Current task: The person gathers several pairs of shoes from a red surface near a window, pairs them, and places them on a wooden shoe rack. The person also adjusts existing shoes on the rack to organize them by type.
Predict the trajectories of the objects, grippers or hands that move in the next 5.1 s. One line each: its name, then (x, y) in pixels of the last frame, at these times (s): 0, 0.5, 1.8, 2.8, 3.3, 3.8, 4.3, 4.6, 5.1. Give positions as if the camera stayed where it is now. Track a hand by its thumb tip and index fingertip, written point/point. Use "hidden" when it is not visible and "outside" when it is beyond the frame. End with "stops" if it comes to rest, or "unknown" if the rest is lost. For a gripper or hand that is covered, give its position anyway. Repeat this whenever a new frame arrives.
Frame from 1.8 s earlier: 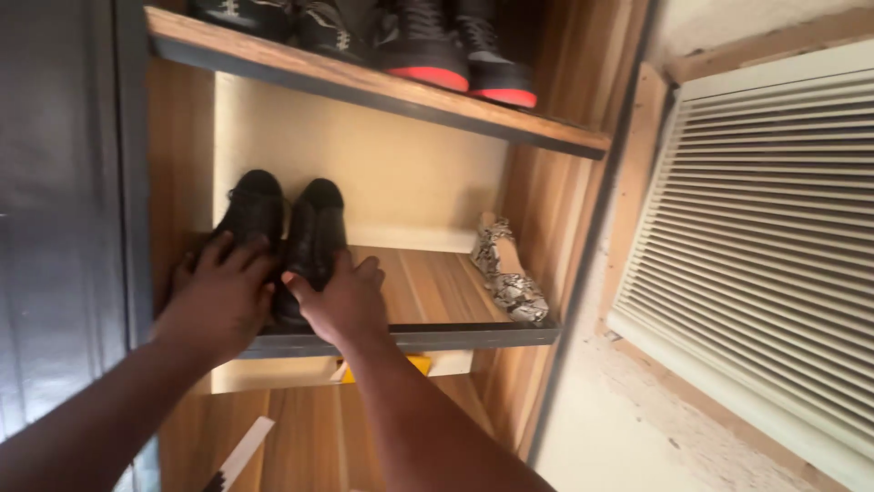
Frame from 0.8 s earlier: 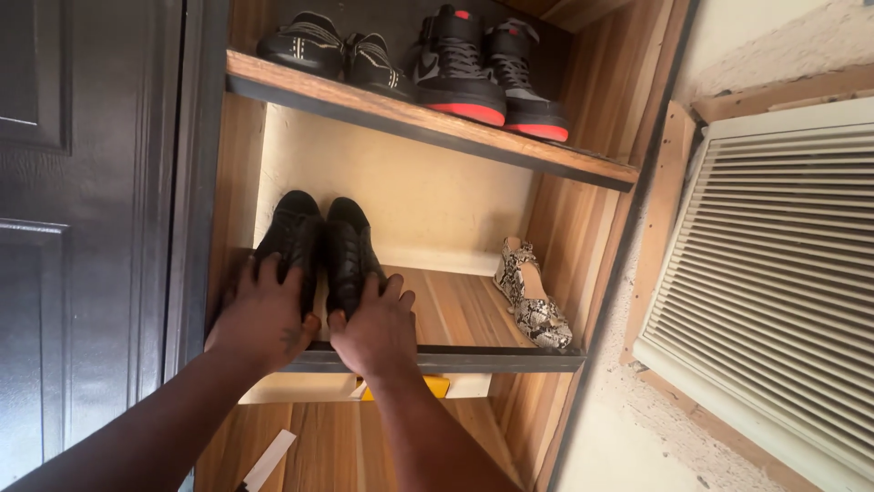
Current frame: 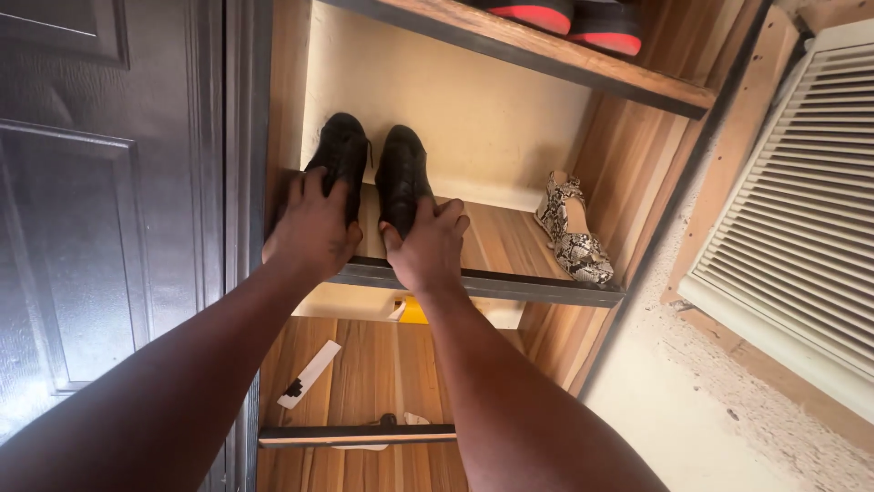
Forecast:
black leather shoe: (337, 161) (339, 163) (335, 164) (329, 156) (331, 159) (333, 154) (331, 145) (324, 150) (324, 141)
black leather shoe: (402, 180) (400, 180) (392, 180) (392, 164) (395, 167) (396, 163) (391, 151) (382, 152) (381, 147)
left hand: (351, 229)/(341, 187) (353, 236)/(343, 206) (355, 213)/(344, 198) (325, 229)/(331, 191) (320, 238)/(324, 194) (322, 234)/(323, 193) (332, 191)/(311, 161) (331, 183)/(312, 158) (329, 165)/(301, 164)
right hand: (386, 229)/(419, 211) (381, 234)/(416, 213) (397, 213)/(415, 196) (362, 232)/(386, 188) (372, 240)/(377, 195) (374, 243)/(387, 190) (368, 232)/(383, 180) (366, 226)/(379, 186) (371, 182)/(393, 158)

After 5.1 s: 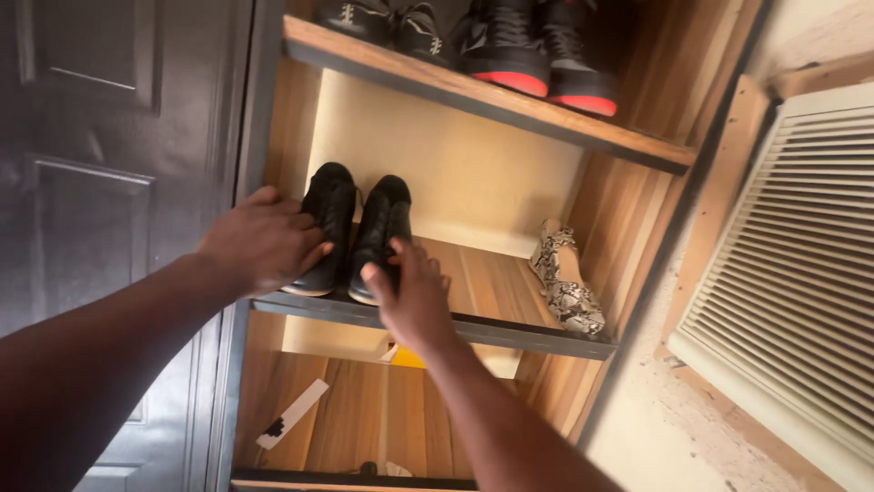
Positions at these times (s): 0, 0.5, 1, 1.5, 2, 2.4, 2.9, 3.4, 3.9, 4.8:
black leather shoe: (325, 228) (303, 245) (302, 265) (366, 281) (383, 284) (378, 289) (363, 292) (359, 287) (365, 243) (360, 242)
black leather shoe: (380, 235) (360, 282) (348, 285) (338, 228) (327, 271) (327, 263) (322, 254) (323, 245) (322, 227) (315, 219)
left hand: (327, 251)/(301, 248) (312, 272)/(286, 274) (304, 274)/(286, 273) (309, 268)/(302, 258) (306, 260)/(306, 244) (318, 263)/(312, 236) (322, 265)/(321, 247) (329, 267)/(331, 240) (333, 263)/(333, 235) (322, 269)/(337, 212)
right hand: (367, 269)/(391, 245) (335, 209)/(354, 217) (315, 214)/(339, 220) (371, 230)/(370, 225) (370, 238)/(355, 232) (361, 241)/(378, 249) (346, 239)/(354, 257) (345, 220)/(357, 236) (341, 266)/(384, 224) (333, 286)/(391, 222)

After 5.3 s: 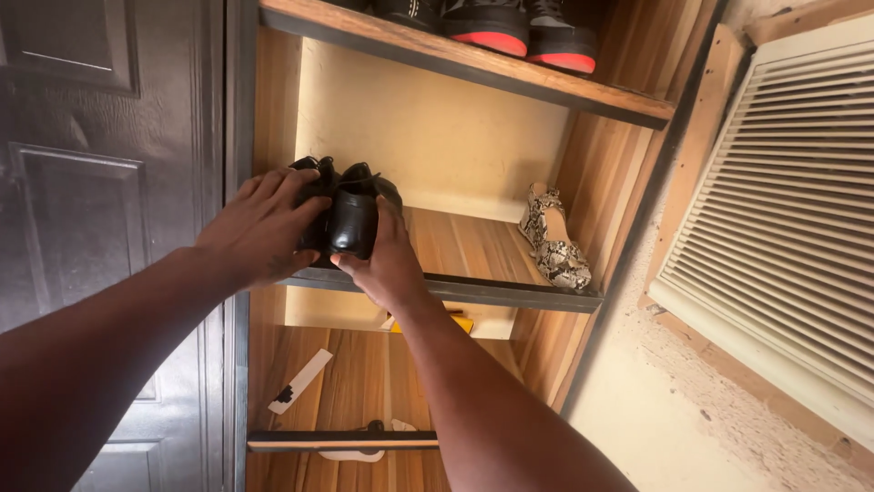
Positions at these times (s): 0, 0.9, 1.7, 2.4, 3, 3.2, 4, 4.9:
black leather shoe: (356, 216) (356, 213) (302, 180) (319, 149) (297, 142) stops
black leather shoe: (309, 202) (305, 191) (224, 126) stops
pair of black loafers with white stitching: (389, 10) (389, 10) (389, 10) (389, 10) (389, 10) (389, 10) outside outside
left hand: (314, 259)/(320, 206) (313, 245)/(313, 206) (235, 12)/(230, 17) (235, 47)/(227, 44) (246, 34)/(227, 33) (228, 13)/(256, 6) outside outside
right hand: (333, 258)/(379, 197) (341, 247)/(377, 198) (323, 208)/(328, 184) (286, 182)/(330, 151) (297, 140)/(315, 167) (311, 89)/(313, 86) outside outside

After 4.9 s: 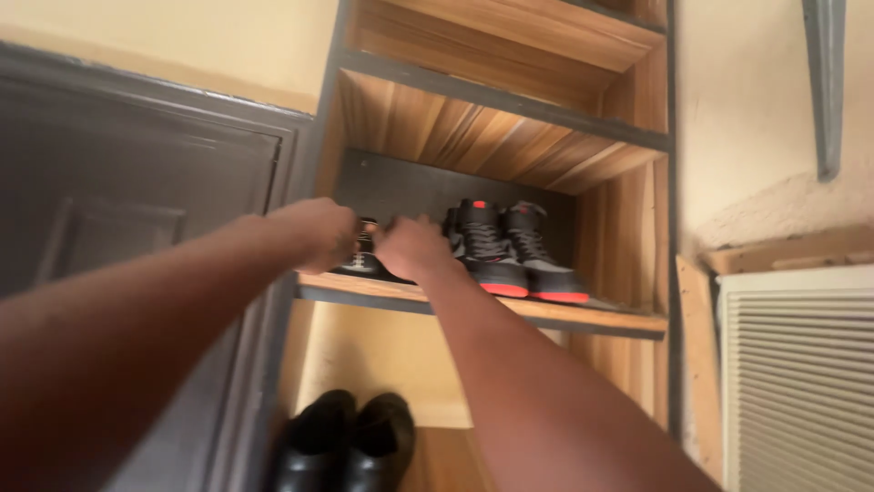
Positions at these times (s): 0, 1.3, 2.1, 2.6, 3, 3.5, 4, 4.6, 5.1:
pair of black loafers with white stitching: (366, 254) (424, 263) (438, 266) (380, 272) (379, 275) (399, 270) (406, 270) (402, 258) (393, 263)
left hand: (333, 254)/(326, 258) (376, 214)/(378, 210) (407, 257)/(405, 256) (397, 237)/(382, 246) (387, 247)/(377, 245) (418, 247)/(382, 237) (390, 292)/(386, 254) (389, 269)/(393, 228) (376, 230)/(384, 239)
right hand: (374, 234)/(391, 242) (397, 248)/(401, 249) (464, 253)/(470, 242) (417, 221)/(412, 220) (415, 253)/(409, 262) (406, 286)/(424, 271) (419, 273)/(419, 261) (431, 239)/(420, 235) (416, 262)/(420, 251)

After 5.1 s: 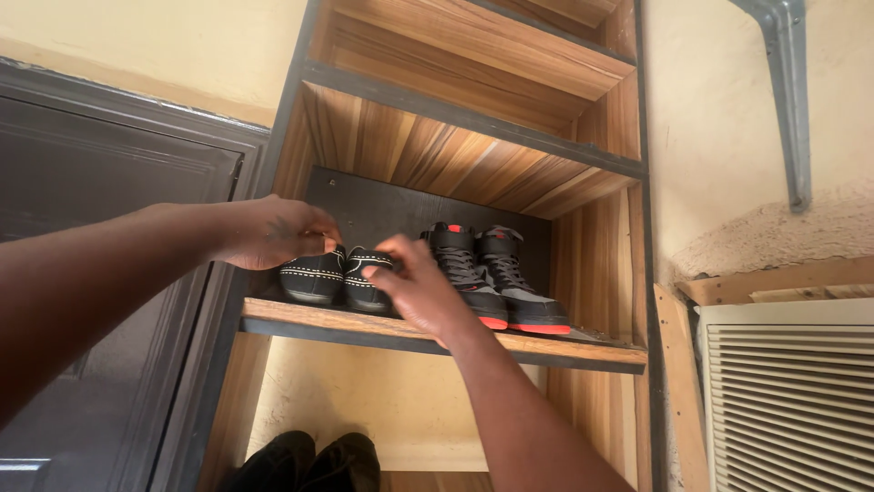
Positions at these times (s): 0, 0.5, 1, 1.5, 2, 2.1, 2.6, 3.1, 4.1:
pair of black loafers with white stitching: (341, 277) (343, 280) (350, 283) (359, 275) (424, 223) (429, 220) (501, 214) (546, 231) (546, 262)
pair of black and red high-top sneakers: (492, 279) (492, 279) (492, 279) (492, 279) (492, 279) (492, 279) (492, 279) (492, 279) (454, 292)
left hand: (321, 241)/(333, 251) (352, 220)/(347, 227) (353, 216)/(346, 242) (345, 205)/(352, 227) (380, 207)/(369, 198) (381, 216)/(369, 212) (401, 237)/(391, 222) (400, 226)/(409, 231) (417, 239)/(432, 240)
right hand: (368, 275)/(374, 263) (324, 280)/(340, 252) (303, 282)/(332, 253) (327, 280)/(345, 242) (426, 229)/(437, 218) (434, 228)/(447, 220) (528, 230)/(538, 210) (556, 240)/(573, 236) (556, 271)/(570, 272)

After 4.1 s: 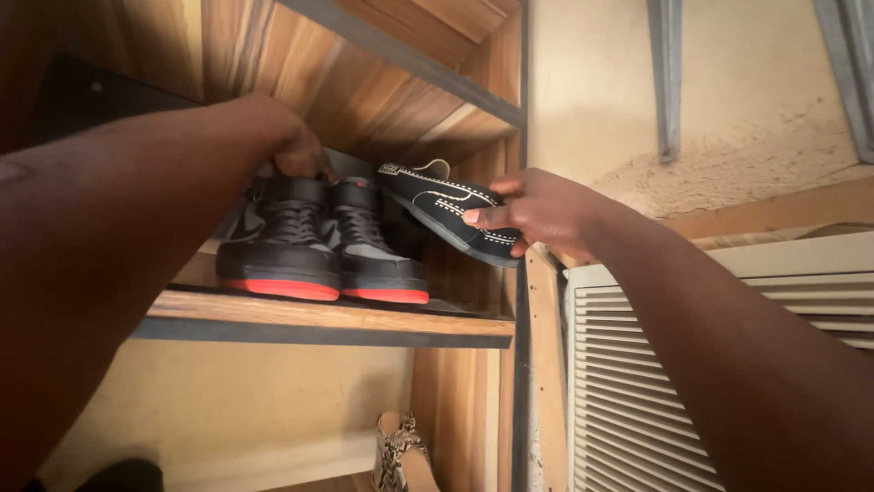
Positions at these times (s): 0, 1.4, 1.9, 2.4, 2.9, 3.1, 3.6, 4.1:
pair of black loafers with white stitching: (453, 212) (383, 230) (394, 229) (402, 230) (381, 235) (373, 250) (372, 250) (363, 245)
pair of black and red high-top sneakers: (322, 239) (199, 246) (176, 238) (155, 236) (209, 227) (203, 231) (206, 216) (222, 221)
left hand: (317, 192)/(337, 194) (194, 176)/(192, 179) (240, 164)/(239, 146) (277, 226)/(246, 189) (304, 225)/(269, 185) (301, 218)/(272, 172) (286, 190)/(227, 148) (229, 220)/(206, 190)
right hand: (464, 222)/(480, 223) (400, 237)/(412, 236) (399, 233)/(407, 223) (408, 233)/(421, 220) (378, 248)/(395, 233) (375, 257)/(393, 239) (355, 277)/(391, 250) (351, 279)/(352, 220)

